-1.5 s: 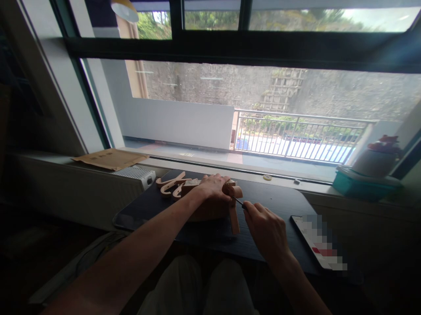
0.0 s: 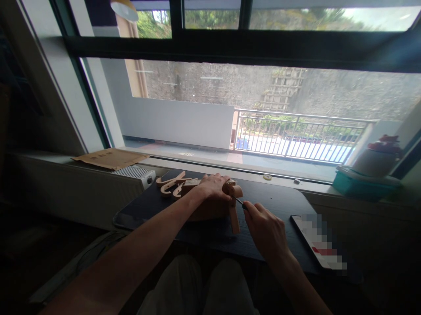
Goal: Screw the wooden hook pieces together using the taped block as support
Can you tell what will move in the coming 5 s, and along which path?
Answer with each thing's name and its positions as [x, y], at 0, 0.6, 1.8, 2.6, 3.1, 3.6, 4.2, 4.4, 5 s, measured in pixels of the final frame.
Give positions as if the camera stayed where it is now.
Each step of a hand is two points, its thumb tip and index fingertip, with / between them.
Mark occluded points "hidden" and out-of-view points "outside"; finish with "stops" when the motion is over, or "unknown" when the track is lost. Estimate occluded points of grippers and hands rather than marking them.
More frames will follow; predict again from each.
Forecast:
black-handled screwdriver: [244, 205] [243, 205] [244, 204] [242, 204] [244, 205] [245, 204] [271, 192] [257, 191] [255, 190]
right hand: [248, 211]/[244, 206] [247, 211]/[243, 206] [252, 212]/[243, 204] [254, 213]/[242, 206] [247, 210]/[244, 202] [249, 208]/[244, 203] [276, 198]/[266, 192] [254, 195]/[250, 193] [250, 188]/[248, 192]

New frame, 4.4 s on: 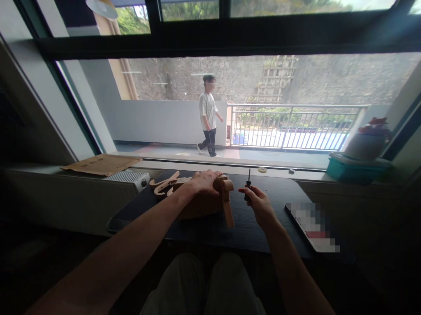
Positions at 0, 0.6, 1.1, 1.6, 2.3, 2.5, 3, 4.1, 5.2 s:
black-handled screwdriver: [249, 185] [246, 183] [243, 183] [245, 199] [234, 195] stops
right hand: [245, 188]/[242, 187] [241, 182]/[240, 186] [239, 180]/[238, 185] [251, 209]/[246, 198] [240, 202]/[234, 196] [240, 202]/[234, 196] [241, 201]/[233, 196] [240, 202]/[232, 197] [245, 201]/[234, 195]

